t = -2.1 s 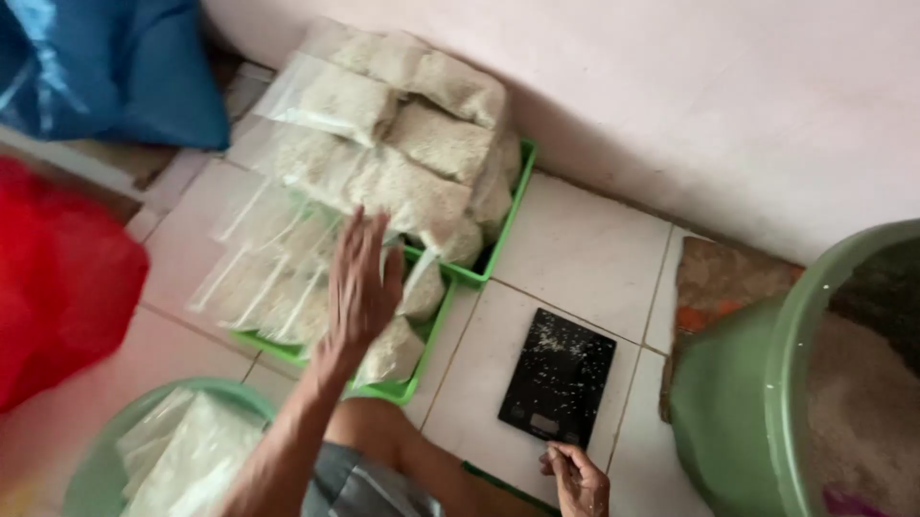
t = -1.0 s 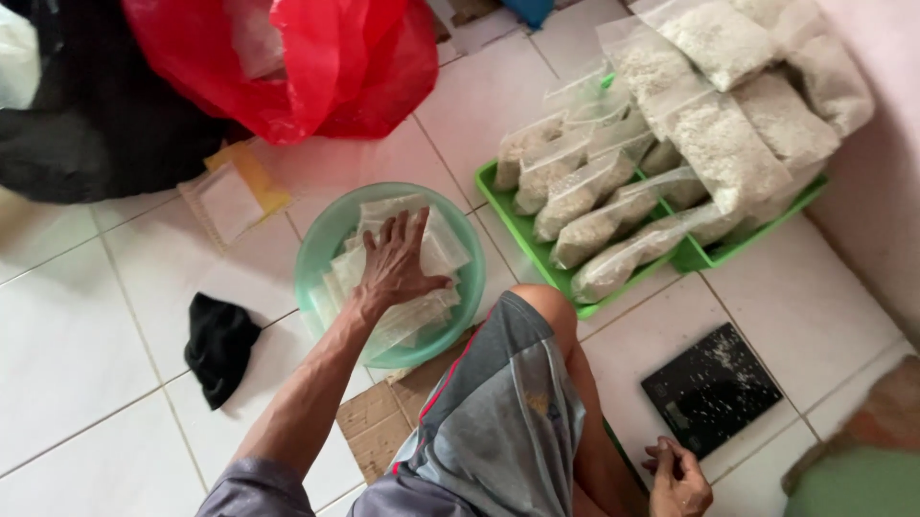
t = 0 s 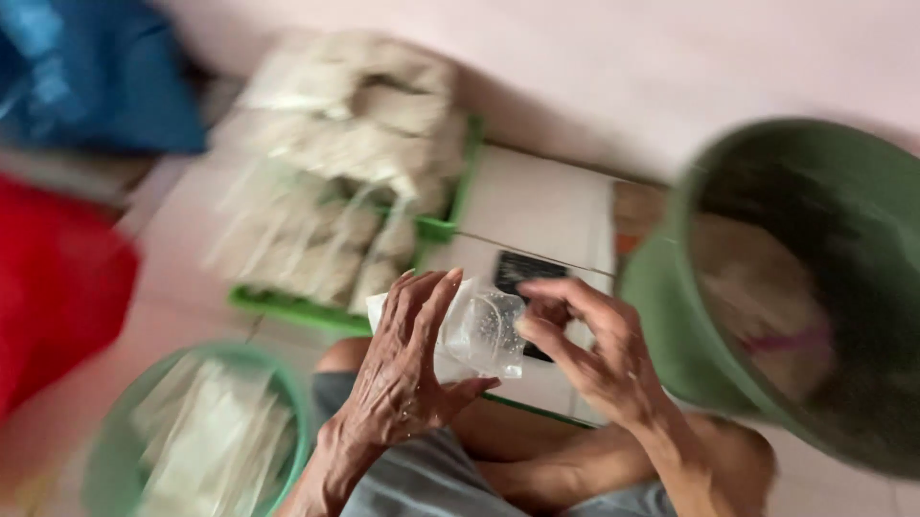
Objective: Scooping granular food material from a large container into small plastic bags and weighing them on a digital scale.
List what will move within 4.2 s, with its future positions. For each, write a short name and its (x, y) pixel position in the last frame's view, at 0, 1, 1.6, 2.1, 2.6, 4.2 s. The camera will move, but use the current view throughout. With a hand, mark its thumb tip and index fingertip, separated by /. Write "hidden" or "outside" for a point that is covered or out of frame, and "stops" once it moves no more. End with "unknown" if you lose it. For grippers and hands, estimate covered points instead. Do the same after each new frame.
clear plastic zip bag: (471, 330) (857, 208) (852, 186) (851, 194) (866, 226) (857, 246)
purple plastic scoop: (788, 342) (788, 342) (791, 317) (741, 287) (824, 322) outside
left hand: (491, 380)/(460, 275) (877, 257)/(855, 156) (884, 239)/(841, 142) (872, 245)/(843, 145) (865, 276)/(869, 168) (866, 290)/(859, 212)
right hand: (521, 328)/(518, 295) (834, 302)/(826, 302) (837, 333)/(835, 327) (740, 294)/(743, 297) (886, 334)/(872, 339) outside

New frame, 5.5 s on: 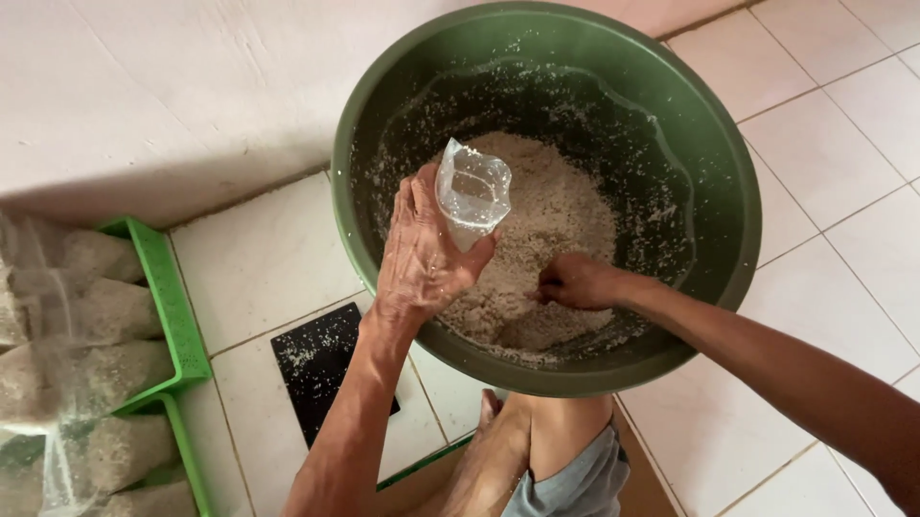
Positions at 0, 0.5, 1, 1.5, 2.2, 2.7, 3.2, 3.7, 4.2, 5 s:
clear plastic zip bag: (471, 194) (485, 200) (496, 209) (474, 209) (480, 199) (478, 200) (481, 203) (486, 213) (472, 205) (451, 186)
purple plastic scoop: (532, 296) (578, 202) (524, 184) (480, 177) (592, 256) (560, 280) (582, 239) (533, 164) (477, 174) (518, 257)
left hand: (500, 235)/(447, 162) (507, 248)/(462, 164) (507, 251)/(462, 170) (500, 238)/(461, 170) (508, 239)/(458, 168) (497, 240)/(451, 172) (500, 244)/(458, 169) (496, 252)/(454, 175) (495, 241)/(483, 177) (495, 221)/(439, 165)
right hand: (539, 292)/(544, 305) (634, 192)/(627, 201) (578, 161)/(558, 146) (564, 185)/(530, 171) (616, 232)/(621, 227) (561, 290)/(564, 288) (625, 231)/(616, 237) (588, 132)/(587, 141) (542, 188)/(527, 171) (548, 250)/(550, 248)

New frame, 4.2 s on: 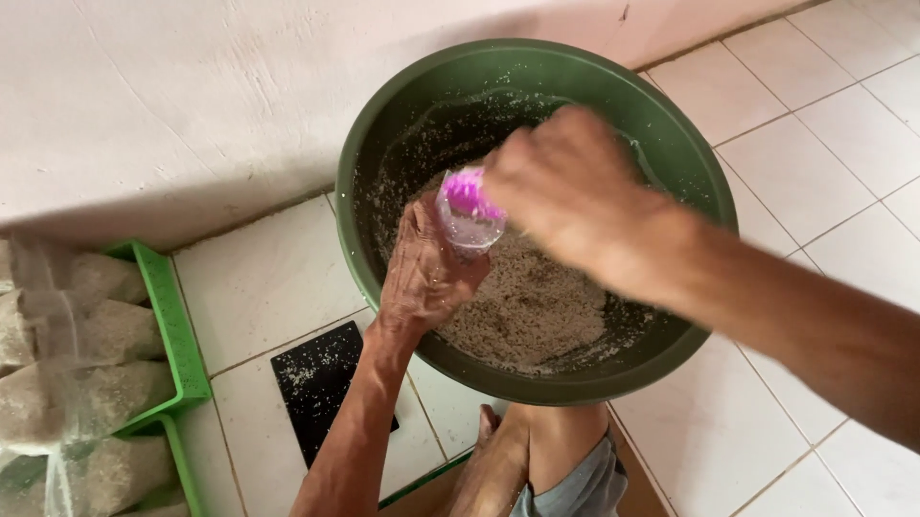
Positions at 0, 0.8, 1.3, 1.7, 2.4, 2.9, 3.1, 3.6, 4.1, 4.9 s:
clear plastic zip bag: (469, 223) (449, 205) (456, 211) (476, 220) (466, 218) (458, 210) (461, 212) (458, 216) (459, 214) (475, 206)
purple plastic scoop: (473, 194) (513, 273) (518, 257) (567, 162) (529, 152) (508, 265) (493, 287) (498, 287) (518, 269) (556, 247)
left hand: (491, 256)/(478, 196) (490, 237)/(438, 185) (483, 248)/(440, 191) (487, 261)/(459, 185) (481, 258)/(447, 189) (478, 251)/(437, 185) (480, 252)/(439, 184) (480, 257)/(444, 191) (481, 256)/(442, 192) (504, 246)/(465, 182)
right hand: (534, 206)/(520, 191) (541, 266)/(543, 264) (554, 253)/(562, 263) (636, 146)/(642, 169) (608, 162)/(593, 155) (545, 262)/(533, 246) (522, 276)/(531, 286) (526, 279)/(520, 277) (521, 259)/(519, 249) (501, 278)/(517, 200)

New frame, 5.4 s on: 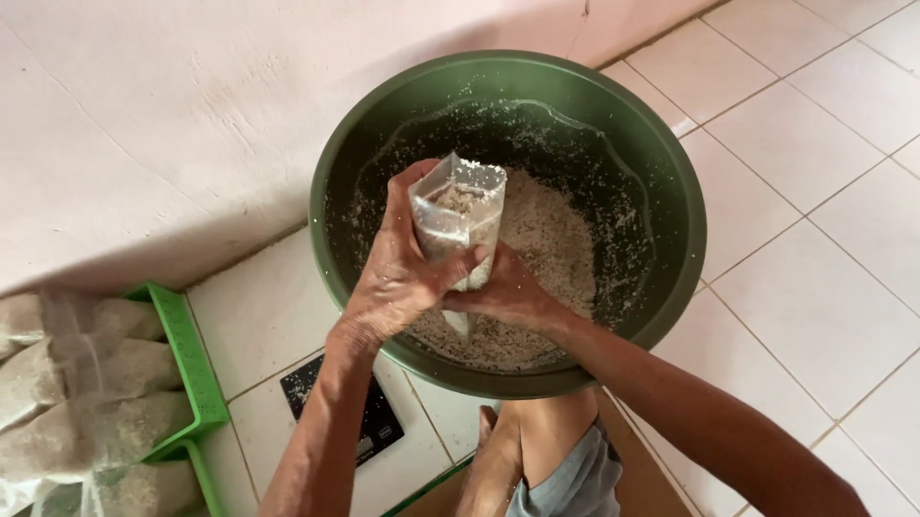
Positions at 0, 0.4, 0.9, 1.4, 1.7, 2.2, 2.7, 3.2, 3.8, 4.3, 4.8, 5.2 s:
clear plastic zip bag: (460, 223) (480, 210) (465, 219) (453, 249) (454, 260) (454, 267) (502, 231) (519, 220) (490, 228) (470, 225) (447, 220) (473, 206)
left hand: (491, 253)/(442, 162) (442, 233)/(415, 194) (432, 213)/(380, 153) (401, 201)/(377, 175) (439, 233)/(428, 190) (431, 220)/(422, 216) (523, 314)/(470, 246) (519, 321)/(471, 237) (524, 300)/(479, 244) (519, 290)/(459, 248) (425, 255)/(333, 234) (493, 284)/(417, 212)
right hand: (431, 301)/(443, 246) (445, 260)/(475, 219) (430, 271)/(458, 231) (431, 321)/(437, 266) (446, 334)/(443, 272) (460, 274)/(449, 265) (531, 212)/(493, 213) (490, 250)/(505, 194) (459, 253)/(481, 193) (460, 246)/(500, 140) (450, 203)/(457, 200) (455, 212)/(458, 204)

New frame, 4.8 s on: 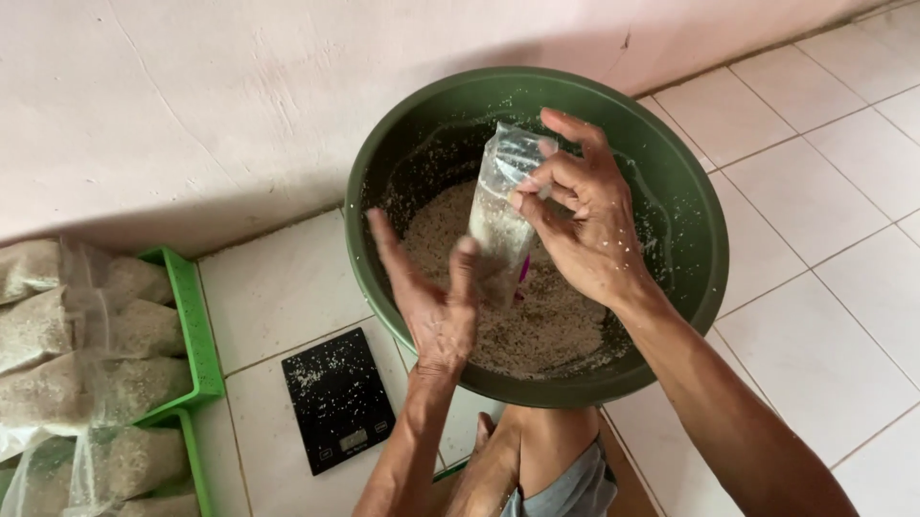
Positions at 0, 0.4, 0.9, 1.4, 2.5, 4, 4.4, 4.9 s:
clear plastic zip bag: (506, 213) (531, 203) (497, 234) (499, 236) (496, 250) (514, 231) (488, 253) (322, 356)
left hand: (479, 243)/(387, 212) (537, 282)/(473, 202) (457, 250)/(413, 226) (482, 266)/(422, 184) (442, 262)/(379, 188) (512, 283)/(483, 237) (455, 295)/(423, 242) (219, 333)/(245, 281)
right hand: (512, 196)/(519, 194) (513, 206)/(517, 198) (521, 233)/(527, 226) (531, 229)/(529, 230) (542, 235)/(526, 238) (526, 194)/(541, 204) (513, 191)/(517, 204) (329, 309)/(326, 321)

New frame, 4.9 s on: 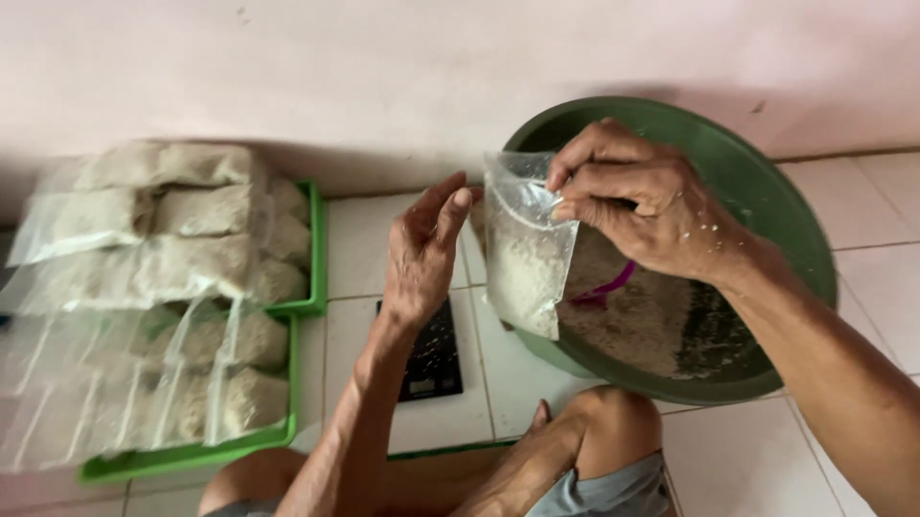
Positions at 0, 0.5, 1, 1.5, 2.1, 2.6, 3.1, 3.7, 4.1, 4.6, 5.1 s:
clear plastic zip bag: (528, 247) (432, 286) (411, 313) (409, 320) (421, 338) (423, 316) stops
left hand: (468, 203)/(467, 183) (406, 269)/(416, 273) (373, 291)/(381, 296) (378, 310)/(377, 305) (361, 363)/(340, 341) (412, 340)/(392, 307) (415, 335)/(399, 317) (390, 345)/(378, 305) (323, 346)/(310, 329) (306, 354)/(297, 345) (307, 353)/(293, 343)
right hand: (560, 208)/(557, 215) (462, 269)/(467, 276) (438, 290)/(444, 302) (439, 314)/(433, 304) (439, 340)/(438, 305) (431, 318)/(426, 300) (439, 318)/(434, 305) (439, 330)/(445, 292) (474, 320)/(475, 308) (466, 329)/(473, 329) (471, 315)/(467, 291)

